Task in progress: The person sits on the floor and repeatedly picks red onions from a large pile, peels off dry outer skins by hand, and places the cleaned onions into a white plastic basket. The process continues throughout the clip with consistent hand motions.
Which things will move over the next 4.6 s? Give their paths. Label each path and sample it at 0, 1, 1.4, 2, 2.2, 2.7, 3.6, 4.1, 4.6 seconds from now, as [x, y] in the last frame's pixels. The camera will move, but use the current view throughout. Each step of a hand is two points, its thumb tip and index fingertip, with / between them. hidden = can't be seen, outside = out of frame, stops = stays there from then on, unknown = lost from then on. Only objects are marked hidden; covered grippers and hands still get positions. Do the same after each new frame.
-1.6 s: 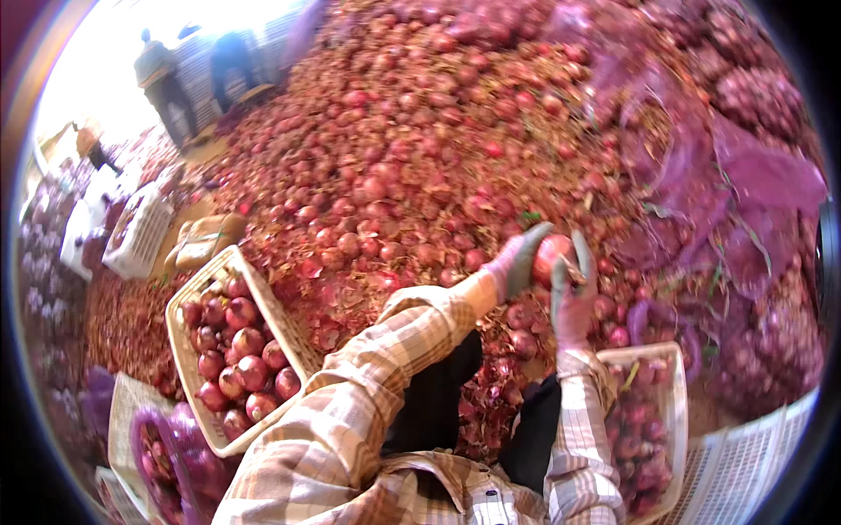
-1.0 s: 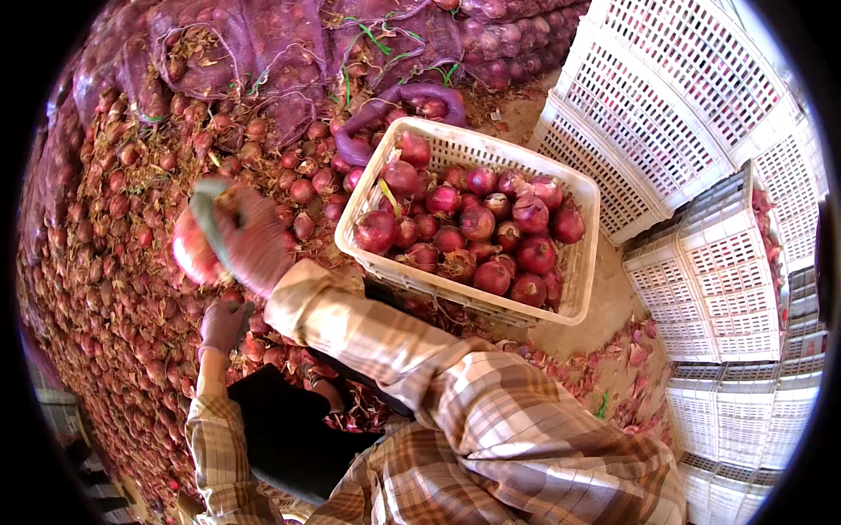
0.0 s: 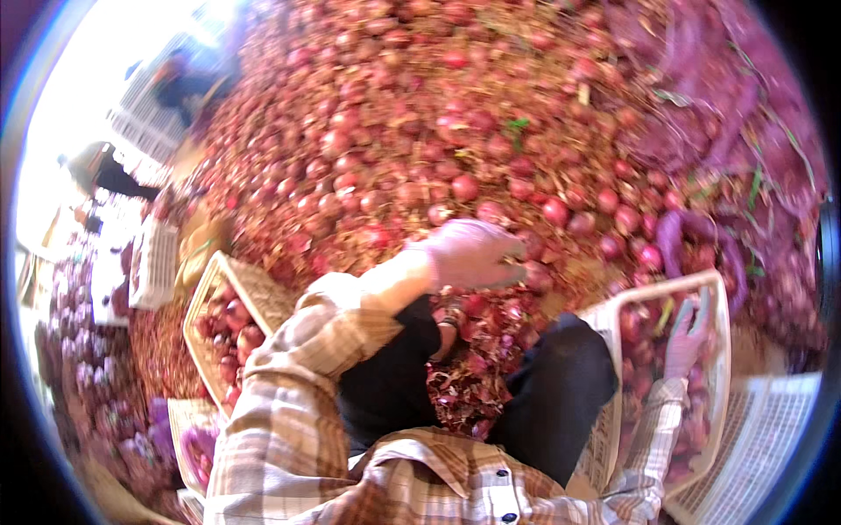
red onion: hidden [330, 206] [335, 224] [345, 254] [345, 274] [358, 245] [587, 234] [577, 239] [638, 238]
left hand: [518, 277]/[512, 250] [375, 233]/[374, 225] [339, 218]/[334, 207] [363, 250]/[346, 244] [353, 265]/[343, 267] [339, 234]/[363, 218] [603, 205]/[609, 191] [590, 197]/[596, 194] [544, 174]/[562, 194]
right hand: [686, 303]/[696, 290] [606, 301]/[613, 287] [610, 316]/[618, 304] [600, 299]/[606, 288] [601, 291]/[607, 279] [585, 265]/[582, 252] [635, 222]/[608, 201] [622, 223]/[596, 208] [676, 238]/[649, 204]

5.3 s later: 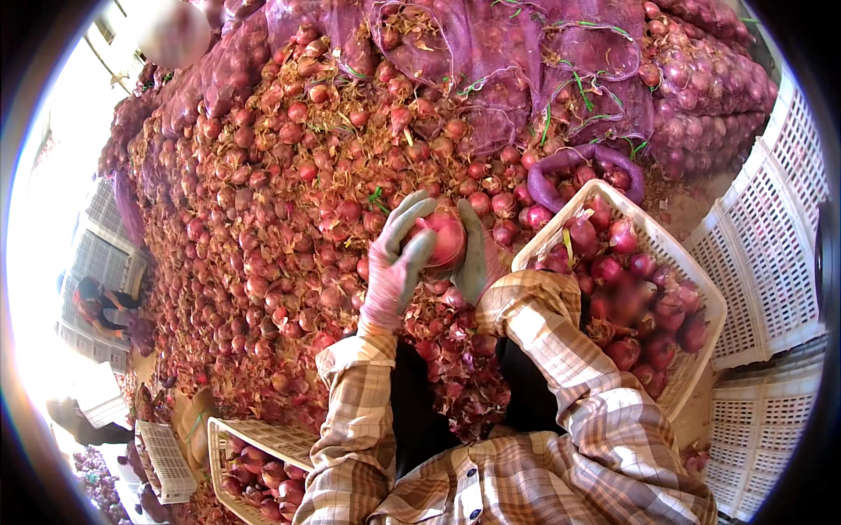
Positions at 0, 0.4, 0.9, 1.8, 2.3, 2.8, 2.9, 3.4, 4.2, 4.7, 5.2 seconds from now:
red onion: [438, 238] [420, 231] [409, 250] [417, 254] [396, 243] [409, 231] [406, 232] [375, 232] [377, 236] [380, 223] [387, 236]
left hand: [423, 231]/[422, 202] [386, 230]/[393, 199] [399, 228]/[394, 212] [386, 224]/[394, 215] [364, 223]/[398, 210] [376, 224]/[407, 208] [376, 223]/[407, 208] [340, 231]/[377, 212] [347, 233]/[368, 214] [338, 227]/[364, 208] [380, 238]/[359, 219]
right hand: [465, 208]/[425, 215] [447, 203]/[404, 231] [441, 212]/[401, 235] [432, 214]/[414, 230] [400, 247]/[419, 200] [424, 219]/[422, 197] [431, 218]/[434, 204] [430, 236]/[449, 229] [410, 238]/[431, 234] [441, 261]/[445, 248] [414, 262]/[421, 201]

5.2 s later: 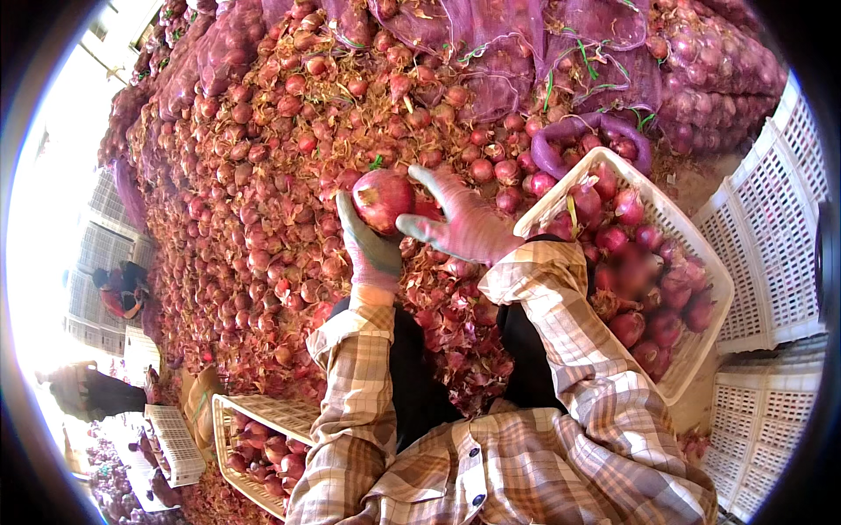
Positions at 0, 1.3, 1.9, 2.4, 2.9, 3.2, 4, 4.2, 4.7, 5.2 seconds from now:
red onion: [384, 201] [425, 189] [617, 228] [717, 238] [737, 239] [727, 314] [669, 358] stops
left hand: [377, 203]/[356, 185] [429, 220]/[430, 200] [363, 197]/[379, 202] [351, 204]/[364, 195] [389, 194]/[399, 185] [411, 187]/[422, 179] [540, 237]/[547, 214] [630, 347]/[646, 316] [632, 357]/[630, 346] [628, 354]/[626, 346]
right hand: [410, 226]/[417, 163] [426, 165]/[429, 154] [636, 205]/[624, 207] [734, 215]/[730, 209] [758, 229]/[755, 219] [748, 301]/[747, 290] [672, 346]/[684, 331] [670, 341]/[684, 327] [673, 343]/[680, 333] [739, 305]/[747, 292]

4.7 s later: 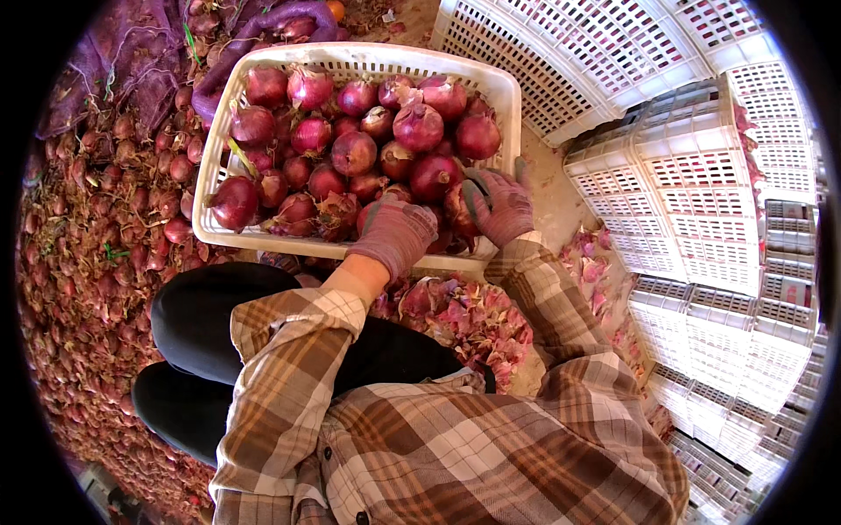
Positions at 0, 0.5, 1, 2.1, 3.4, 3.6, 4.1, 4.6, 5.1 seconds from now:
red onion: hidden hidden hidden hidden hidden hidden [146, 270] [105, 279] [99, 295]
left hand: [425, 234]/[415, 224] [416, 237]/[409, 229] [418, 241]/[414, 222] [223, 318]/[220, 304] [156, 271]/[139, 257] [189, 257]/[173, 239] [154, 284]/[128, 267] [74, 293]/[91, 279] [88, 298]/[72, 288]
right hand: [466, 188]/[471, 170] [526, 100]/[535, 76] [448, 187]/[456, 146] [204, 235]/[226, 214] [225, 227]/[222, 208] [213, 229]/[213, 210] [203, 208]/[204, 197] [81, 252]/[91, 269] [82, 267]/[96, 282]

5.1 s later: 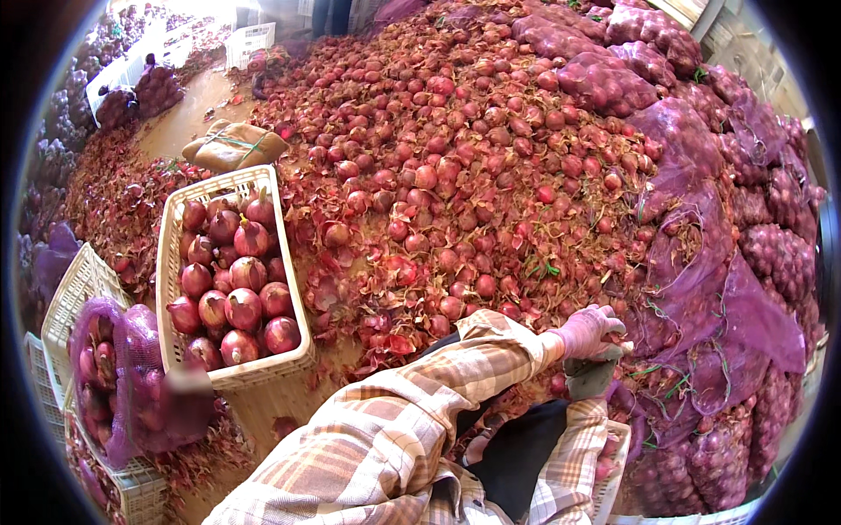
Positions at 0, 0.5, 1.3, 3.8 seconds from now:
red onion: [598, 344] [568, 351] [592, 356] [634, 425]
left hand: [613, 353]/[620, 330] [610, 320]/[587, 314] [572, 303]/[549, 300] [556, 349]/[546, 348]
right hand: [621, 348]/[598, 332] [603, 338]/[575, 325] [625, 363]/[603, 342] [652, 427]/[648, 418]

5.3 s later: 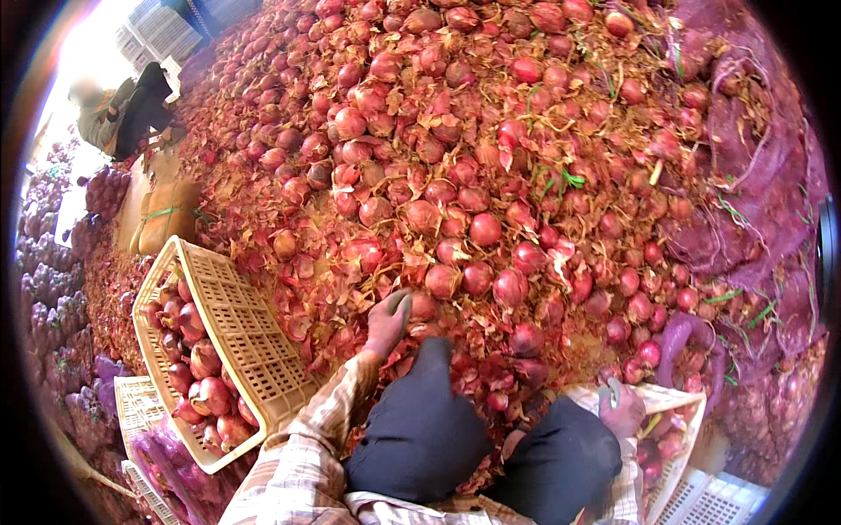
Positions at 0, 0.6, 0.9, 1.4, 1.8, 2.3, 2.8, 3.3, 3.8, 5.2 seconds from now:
red onion: [350, 123] [350, 123] [350, 123] [350, 123] [350, 123] [350, 123] [350, 123] [350, 123] [353, 123] [515, 264]
left hand: [408, 299]/[408, 292] [441, 195]/[424, 181] [416, 229]/[403, 210] [429, 295]/[426, 281] [506, 236]/[506, 207] [412, 242]/[395, 214] [483, 302]/[488, 272] [462, 229]/[456, 210] [369, 135]/[345, 109] [484, 199]/[526, 200]
right hand: [603, 396]/[614, 380] [617, 398]/[626, 384] [618, 403]/[627, 388] [618, 407]/[630, 393] [623, 396]/[630, 383] [623, 392]/[629, 380] [622, 398]/[631, 386] [624, 401]/[632, 387] [627, 396]/[638, 383] [533, 379]/[603, 299]

